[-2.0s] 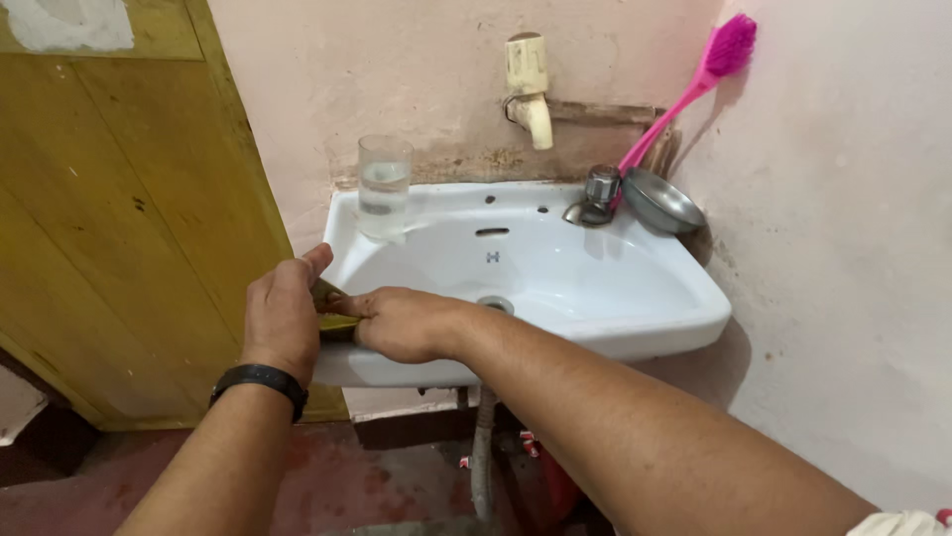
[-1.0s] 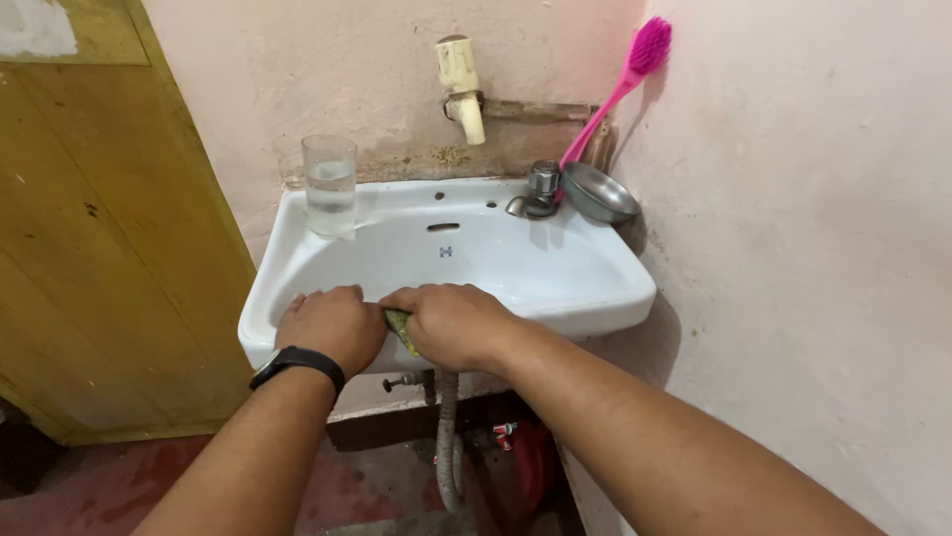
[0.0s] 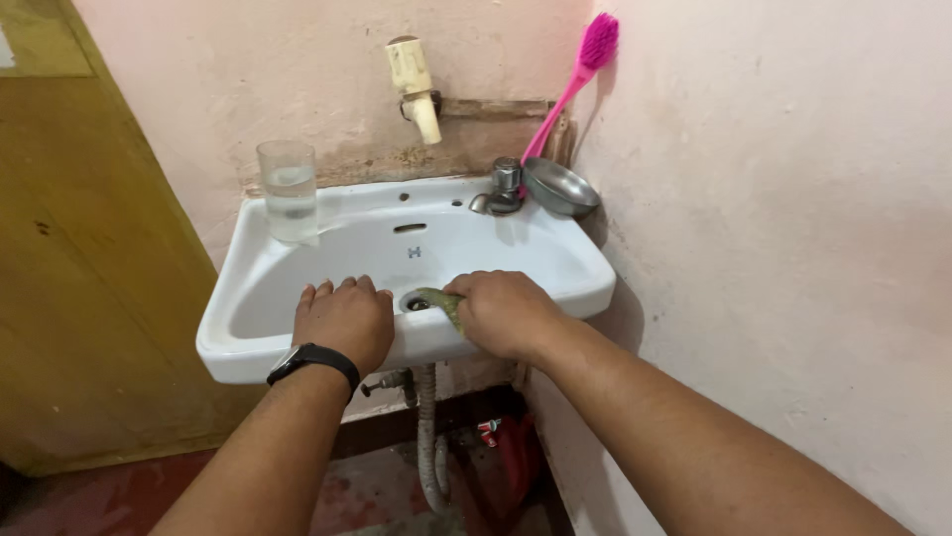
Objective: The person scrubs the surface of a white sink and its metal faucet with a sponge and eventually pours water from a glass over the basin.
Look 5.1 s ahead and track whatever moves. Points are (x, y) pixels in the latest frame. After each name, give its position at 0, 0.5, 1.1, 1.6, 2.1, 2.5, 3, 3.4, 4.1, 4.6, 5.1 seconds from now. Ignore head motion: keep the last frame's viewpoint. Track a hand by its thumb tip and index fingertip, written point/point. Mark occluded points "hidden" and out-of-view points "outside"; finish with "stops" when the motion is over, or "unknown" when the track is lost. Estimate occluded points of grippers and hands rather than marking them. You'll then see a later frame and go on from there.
green and yellow scouring sponge: (449, 305) (466, 299) (457, 304) (476, 300) (498, 301) (533, 289) (550, 271) (570, 269) (566, 262) stops
left hand: (384, 299)/(367, 298) (410, 296)/(395, 281) (427, 288)/(407, 272) (439, 282)/(407, 264) (448, 288)/(427, 258) (447, 293)/(438, 260) (444, 290)/(434, 264) (444, 291)/(437, 265) (443, 272)/(427, 276) (445, 274)/(425, 259) (446, 280)/(422, 250)
right hand: (455, 303)/(446, 297) (475, 296)/(467, 295) (472, 300)/(454, 295) (495, 296)/(476, 291) (520, 301)/(499, 287) (551, 289)/(532, 277) (572, 289)/(549, 277) (586, 281)/(571, 271) (598, 285)/(570, 270) (594, 276)/(565, 264) (566, 273)/(570, 264)

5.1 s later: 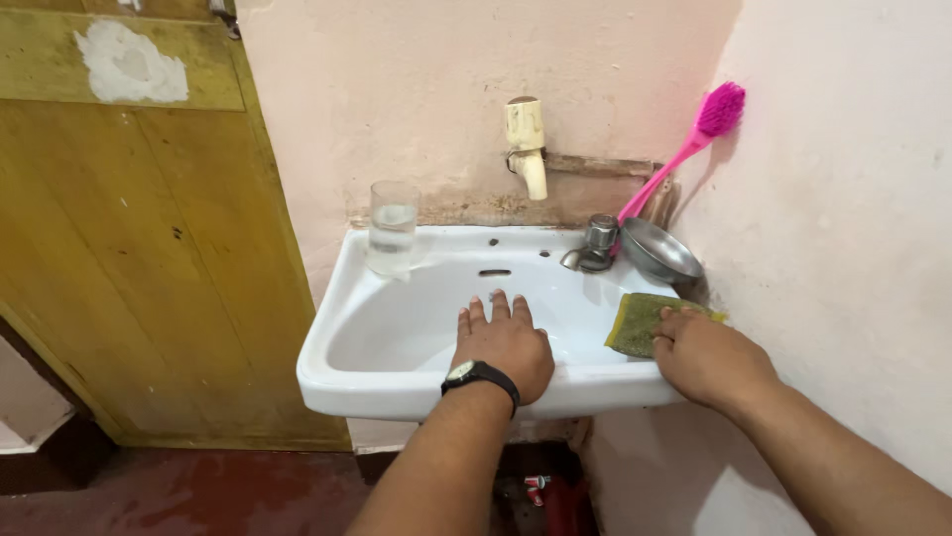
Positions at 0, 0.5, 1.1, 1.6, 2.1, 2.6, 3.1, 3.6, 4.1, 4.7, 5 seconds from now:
green and yellow scouring sponge: (654, 325) (655, 325) (640, 307) (629, 303) (620, 300) (612, 299) (605, 298) (592, 296) (577, 287) (553, 280) (537, 268)
right hand: (662, 340)/(663, 329) (658, 337)/(665, 327) (632, 332)/(640, 317) (619, 330)/(632, 308) (609, 329)/(621, 305) (599, 335)/(611, 299) (593, 341)/(604, 298) (585, 343)/(592, 294) (578, 342)/(579, 286) (545, 335)/(558, 278) (529, 322)/(543, 265)

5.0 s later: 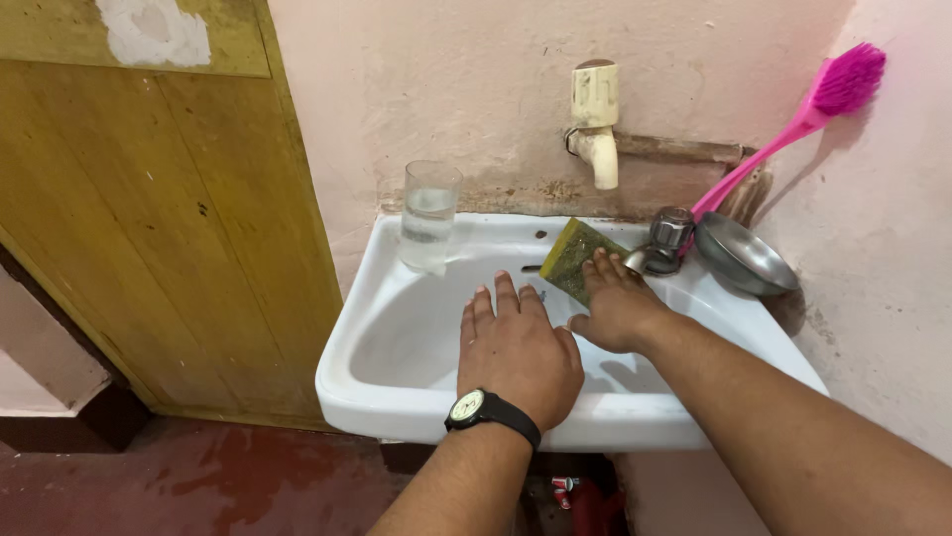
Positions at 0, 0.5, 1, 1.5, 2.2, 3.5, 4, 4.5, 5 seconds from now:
green and yellow scouring sponge: (585, 264) (584, 256) (577, 260) (574, 253) (582, 250) (570, 257) (567, 255) (560, 255) (531, 251)
left hand: (556, 331)/(518, 286) (553, 332)/(519, 290) (553, 328)/(520, 290) (542, 324)/(518, 291) (541, 324)/(519, 292) (507, 327)/(464, 269) (496, 325)/(445, 269) (480, 332)/(432, 276) (483, 330)/(436, 281)
right hand: (572, 326)/(592, 260) (571, 319)/(590, 251) (576, 316)/(578, 251) (580, 312)/(577, 248) (581, 306)/(585, 244) (574, 311)/(569, 248) (574, 309)/(570, 247) (561, 313)/(557, 248) (540, 309)/(534, 245)

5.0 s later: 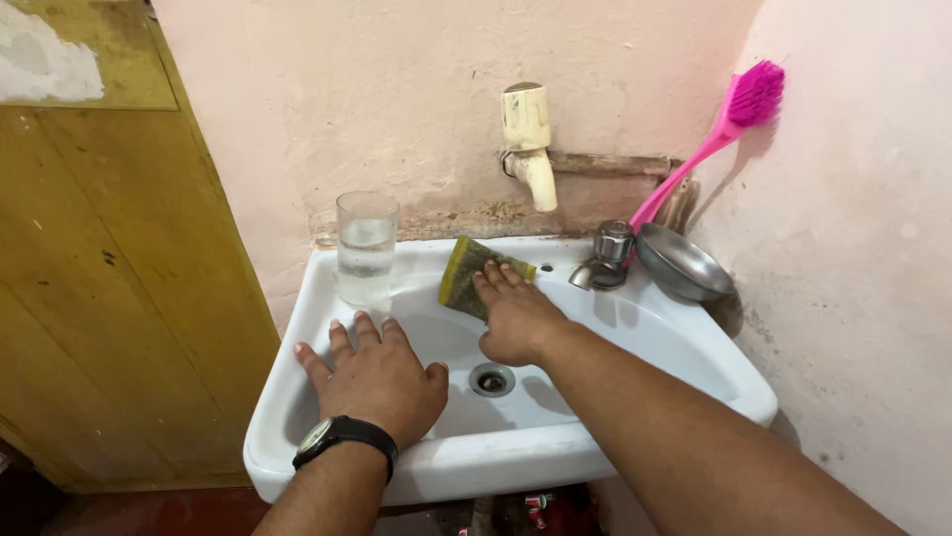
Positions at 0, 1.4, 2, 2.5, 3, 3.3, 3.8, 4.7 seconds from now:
green and yellow scouring sponge: (480, 278) (459, 281) (422, 316) (392, 324) (362, 335) (346, 317) (309, 322) (355, 430)
left hand: (435, 370)/(381, 321) (403, 368)/(387, 348) (397, 364)/(379, 351) (396, 341)/(364, 357) (353, 362)/(332, 375) (338, 341)/(317, 333) (321, 336)/(287, 314) (292, 340)/(314, 316)
right hand: (494, 338)/(483, 273) (464, 333)/(461, 278) (416, 366)/(428, 323) (386, 393)/(375, 367) (375, 391)/(355, 381) (359, 377)/(342, 340) (323, 368)/(312, 345) (346, 415)/(339, 408)

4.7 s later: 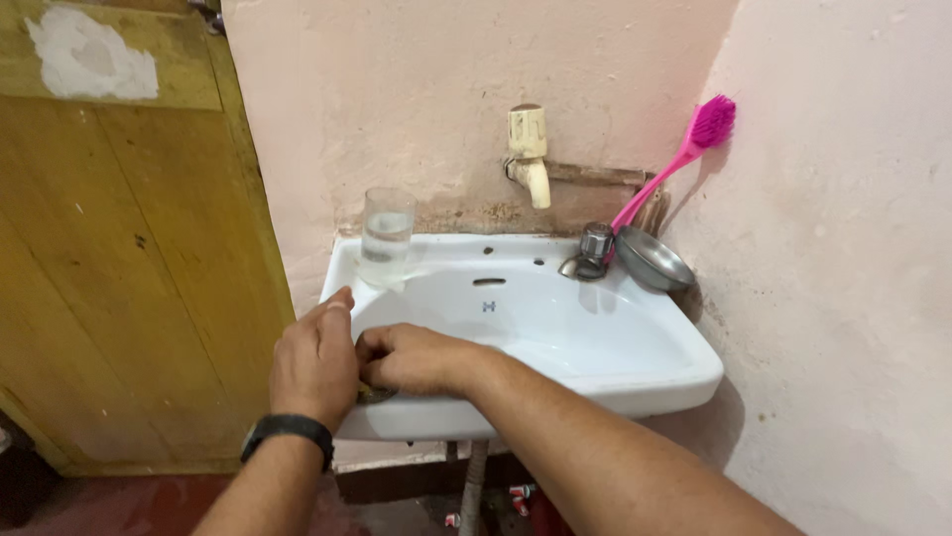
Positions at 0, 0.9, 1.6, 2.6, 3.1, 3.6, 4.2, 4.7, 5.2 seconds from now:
green and yellow scouring sponge: (372, 390) (462, 395) (514, 390) (553, 387) (583, 388) (658, 369) (680, 351) (671, 341) (657, 334)
left hand: (332, 305)/(343, 291) (421, 361)/(401, 370) (460, 359)/(435, 358) (481, 361)/(446, 369) (488, 365)/(489, 342) (560, 359)/(526, 346) (557, 362)/(538, 361) (551, 366)/(532, 368) (557, 371)/(529, 358)
right hand: (366, 375)/(358, 373) (482, 392)/(463, 372) (528, 380)/(520, 369) (568, 373)/(557, 363) (598, 386)/(582, 363) (665, 376)/(649, 357) (679, 369)/(667, 362) (666, 356)/(658, 365) (636, 355)/(641, 357)

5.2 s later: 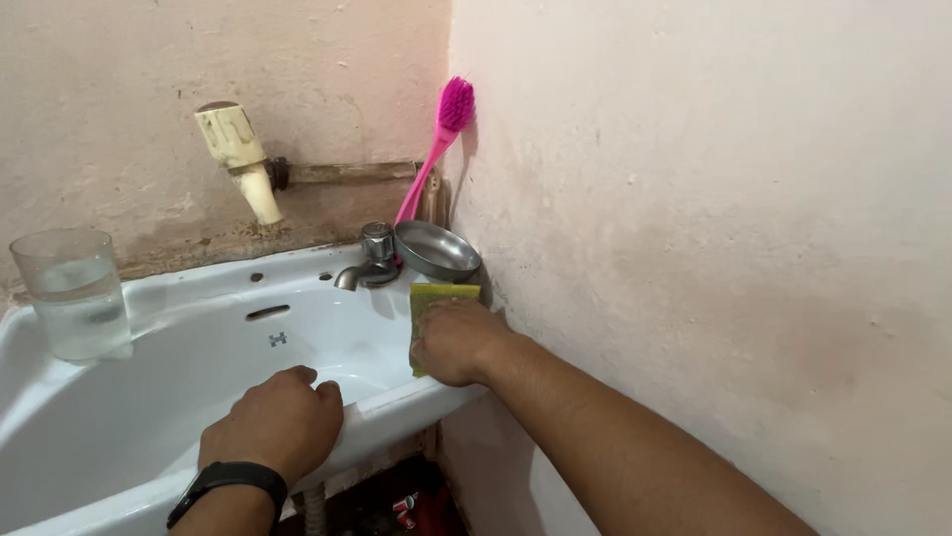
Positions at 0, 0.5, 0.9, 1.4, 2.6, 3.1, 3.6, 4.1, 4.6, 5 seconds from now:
green and yellow scouring sponge: (440, 322) (418, 309) (391, 302) (402, 309) (378, 311) (364, 309) (370, 312) (367, 311) (377, 308) (381, 308)
left hand: (327, 393)/(308, 383) (323, 390)/(310, 395) (319, 390)/(308, 395) (322, 382)/(288, 340) (308, 370)/(268, 341) (313, 372)/(276, 343) (312, 371)/(276, 345) (311, 371)/(276, 344) (315, 372)/(277, 347) (314, 372)/(281, 350)
right hand: (419, 350)/(433, 347) (379, 350)/(403, 322) (362, 348)/(380, 311) (375, 361)/(393, 326) (368, 366)/(369, 312) (369, 360)/(364, 325) (374, 358)/(370, 318) (375, 355)/(368, 319) (377, 351)/(373, 319) (384, 348)/(379, 325)

